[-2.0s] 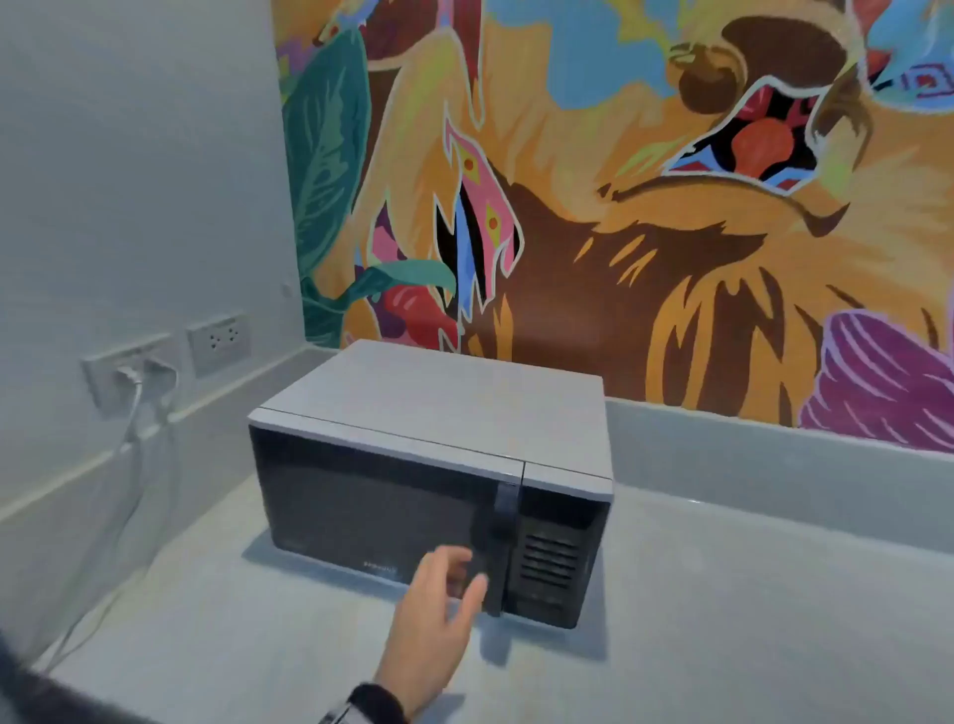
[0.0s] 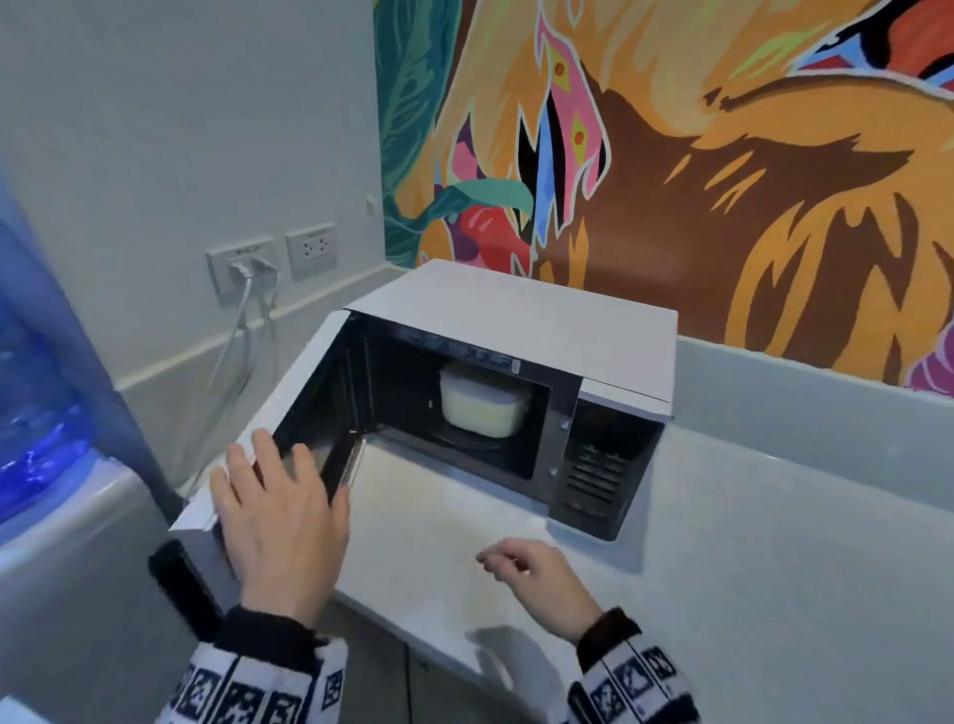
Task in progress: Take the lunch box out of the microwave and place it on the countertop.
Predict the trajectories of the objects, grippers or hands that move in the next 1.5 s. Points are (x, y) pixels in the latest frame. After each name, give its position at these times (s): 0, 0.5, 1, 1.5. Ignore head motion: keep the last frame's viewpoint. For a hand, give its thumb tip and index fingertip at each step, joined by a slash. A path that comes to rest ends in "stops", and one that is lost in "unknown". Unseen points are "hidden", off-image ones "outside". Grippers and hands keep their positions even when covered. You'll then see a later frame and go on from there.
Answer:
black microwave door: (286, 445) (285, 416) stops
translucent plastic lunch box: (484, 400) (484, 400) (479, 404) (492, 479)
left hand: (335, 511)/(288, 479) (449, 433)/(449, 441) (455, 395)/(446, 401) (483, 475)/(437, 434)
right hand: (487, 551)/(470, 560) (496, 432)/(497, 430) (521, 411)/(520, 421) (522, 485)/(527, 478)

